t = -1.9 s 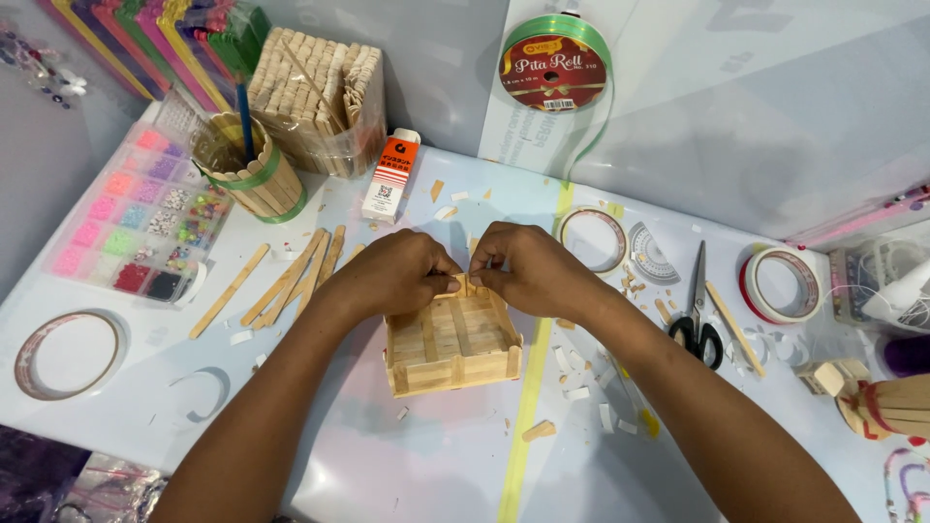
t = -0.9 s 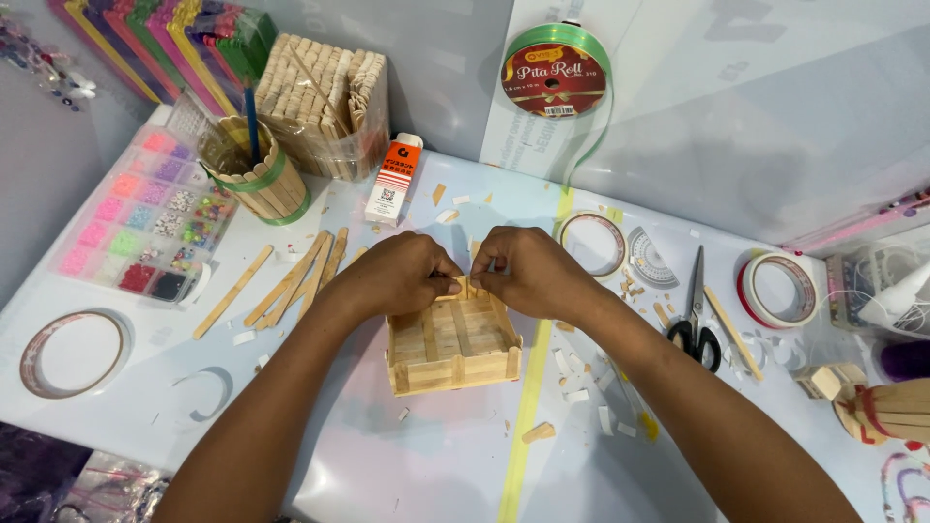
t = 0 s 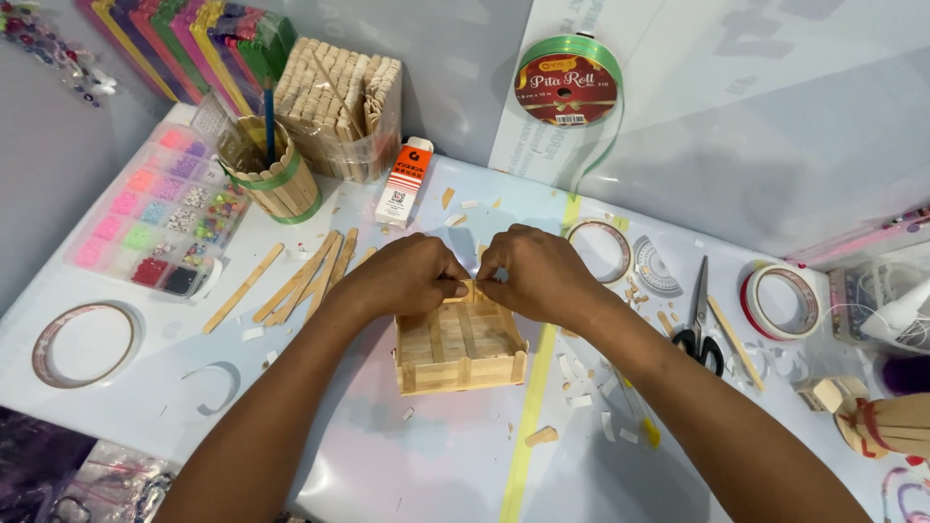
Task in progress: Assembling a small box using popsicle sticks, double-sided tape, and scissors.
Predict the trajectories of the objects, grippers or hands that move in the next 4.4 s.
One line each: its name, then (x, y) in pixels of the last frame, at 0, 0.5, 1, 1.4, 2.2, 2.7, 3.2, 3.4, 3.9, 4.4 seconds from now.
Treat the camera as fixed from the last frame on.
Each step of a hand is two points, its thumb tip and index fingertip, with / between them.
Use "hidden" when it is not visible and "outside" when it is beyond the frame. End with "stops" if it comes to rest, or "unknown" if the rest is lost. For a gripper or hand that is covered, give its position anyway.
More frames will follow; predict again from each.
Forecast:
left hand: (458, 287)/(460, 302) (456, 288)/(459, 299) (455, 292)/(462, 296) (457, 292)/(464, 297) (449, 290)/(454, 301) (450, 289)/(452, 302) (449, 288)/(451, 300) (449, 289)/(453, 302) (449, 294)/(450, 306) (460, 308)/(474, 286)
right hand: (485, 284)/(486, 285) (487, 282)/(486, 283) (487, 283)/(487, 286) (487, 284)/(488, 286) (492, 290)/(484, 282) (487, 298)/(479, 290) (488, 284)/(478, 287) (486, 283)/(478, 289) (486, 288)/(478, 292) (591, 292)/(591, 289)

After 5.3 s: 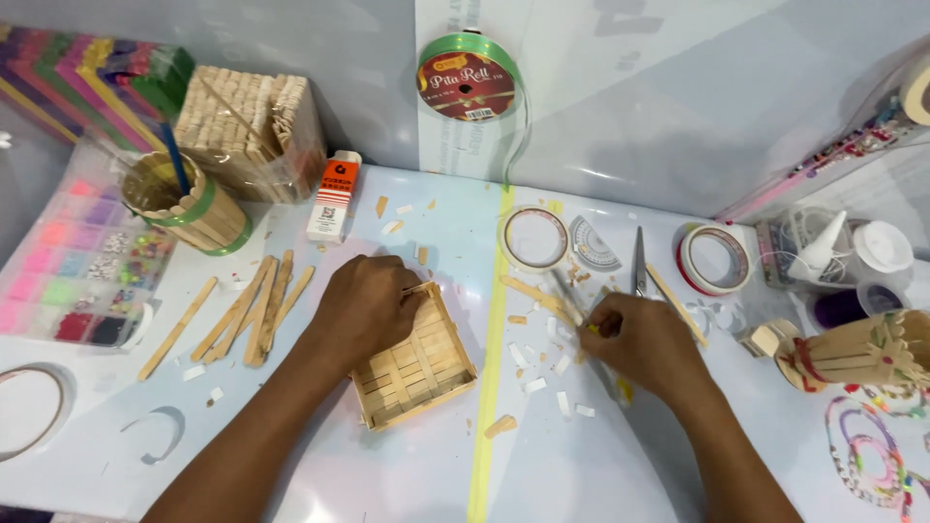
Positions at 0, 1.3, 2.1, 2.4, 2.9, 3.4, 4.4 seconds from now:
popsicle stick box: (413, 357) (454, 361) (452, 369) (452, 370) (454, 370) (456, 369) (462, 373)
small cut piece of popsicle stick: (589, 328) (462, 298) (439, 306) (435, 307) (436, 307) hidden hidden
left hand: (410, 298)/(413, 295) (423, 315)/(418, 308) (423, 322)/(417, 326) (422, 323)/(417, 326) (424, 322)/(417, 322) (424, 320)/(418, 322) (429, 326)/(422, 331)
right hand: (579, 345)/(597, 332) (466, 305)/(460, 295) (444, 308)/(444, 306) (438, 308)/(436, 304) (439, 310)/(436, 307) (439, 312)/(437, 309) (448, 314)/(444, 310)

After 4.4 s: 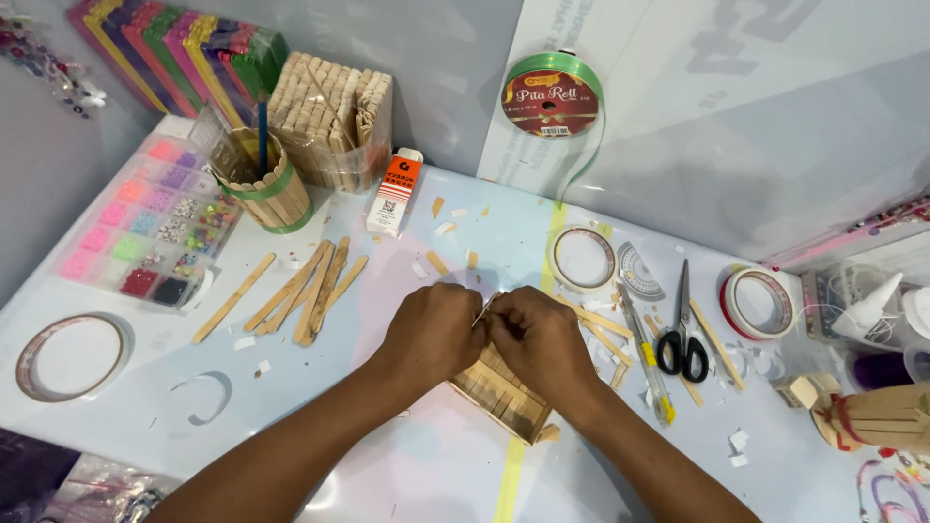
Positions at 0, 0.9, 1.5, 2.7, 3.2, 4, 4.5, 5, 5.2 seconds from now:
plain wooden popsicle stick: hidden hidden hidden (329, 57) (478, 171) (532, 332) (526, 340) (537, 337) (532, 344)
small cut piece of popsicle stick: hidden (537, 282) (524, 252) hidden (526, 258) stops
left hand: (477, 330)/(468, 333) (487, 326)/(474, 319) (478, 320)/(472, 315) (516, 316)/(477, 263) (427, 218)/(434, 211) (491, 306)/(491, 305) (473, 309)/(477, 306) stops
right hand: (498, 321)/(495, 316) (547, 288)/(548, 282) (537, 252)/(530, 247) (340, 44)/(362, 74) (477, 166)/(494, 162) (540, 353)/(529, 341) (534, 362)/(525, 358) (566, 352)/(552, 348) (547, 376)/(541, 354)

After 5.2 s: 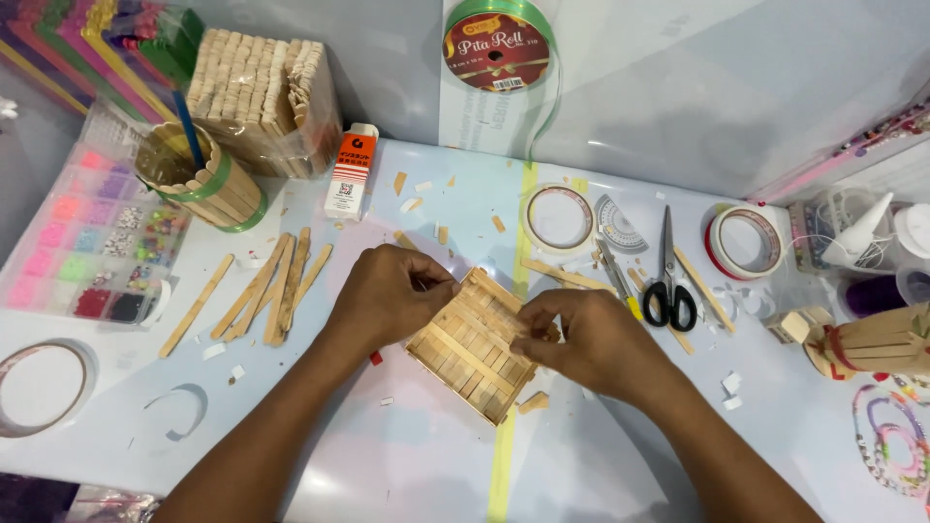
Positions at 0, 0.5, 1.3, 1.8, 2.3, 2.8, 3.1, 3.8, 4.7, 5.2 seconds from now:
popsicle stick box: (480, 346) (480, 346) (484, 347) (465, 350) (470, 348) (459, 367) (469, 360) stops
clear plastic ruler: (119, 138) (119, 138) (119, 138) (119, 138) (119, 138) (113, 142) outside (511, 152) (549, 123) (554, 136)
plain wooden popsicle stick: (506, 315) (504, 318) (557, 258) (557, 306) hidden hidden hidden (549, 339) stops
left hand: (449, 288)/(452, 286) (449, 288)/(452, 287) (454, 301)/(459, 288) (457, 292)/(461, 283) (451, 284)/(444, 300) (448, 294)/(435, 292) (483, 298)/(473, 258) (389, 217)/(400, 216) (414, 233)/(423, 208) (433, 233)/(435, 236)
right hand: (528, 345)/(520, 323) (524, 341)/(519, 333) (582, 295)/(580, 281) (580, 334)/(582, 319) (472, 276)/(480, 265) (99, 176)/(121, 164) outside (568, 123)/(564, 136) (621, 67)/(621, 118) (571, 120)/(559, 144)

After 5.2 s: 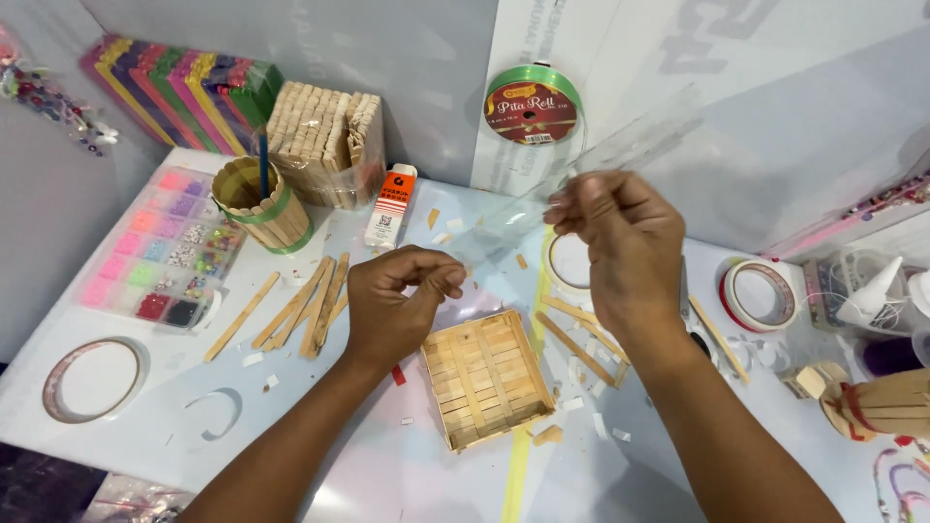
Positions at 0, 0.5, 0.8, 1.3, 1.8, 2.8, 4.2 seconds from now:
popsicle stick box: (487, 379) (487, 379) (487, 379) (508, 371) stops
clear plastic ruler: (574, 186) (574, 308) (543, 397) (561, 403) (567, 389) stops
left hand: (461, 264)/(462, 267) (443, 259)/(451, 259) (467, 293)/(463, 290) (473, 335)/(476, 312) (462, 334)/(492, 332) (472, 335)/(490, 327) (478, 326)/(482, 330)
right hand: (590, 173)/(578, 193) (585, 294)/(563, 282) (561, 395)/(543, 364) (542, 425)/(547, 373) (536, 396)/(544, 351) (530, 396)/(536, 350) (531, 398)/(536, 353)

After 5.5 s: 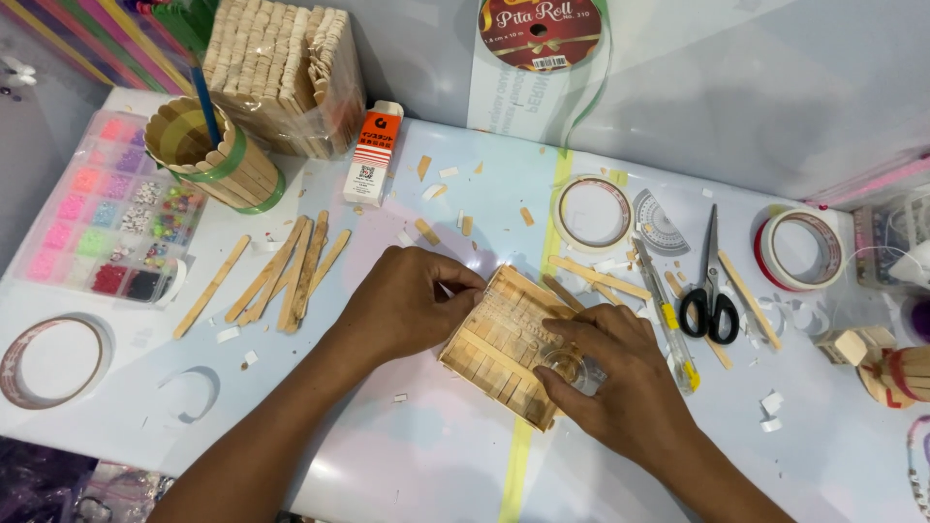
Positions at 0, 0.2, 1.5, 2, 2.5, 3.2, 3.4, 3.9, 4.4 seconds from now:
popsicle stick box: (511, 346) (512, 346) (530, 358) (536, 365) stops
clear plastic ruler: (575, 366) (576, 367) (601, 372) (601, 373) (602, 374) (606, 370) stops
left hand: (477, 294)/(488, 294) (476, 295)/(488, 295) (485, 300)/(507, 272) (491, 312)/(500, 296) (494, 323)/(501, 297) stops
right hand: (540, 377)/(546, 326) (540, 377)/(547, 327) (572, 385)/(570, 337) (570, 386)/(563, 337) (570, 383)/(564, 338) (604, 394)/(610, 345) (604, 391)/(613, 342) (621, 392)/(622, 337) (620, 388)/(623, 335)

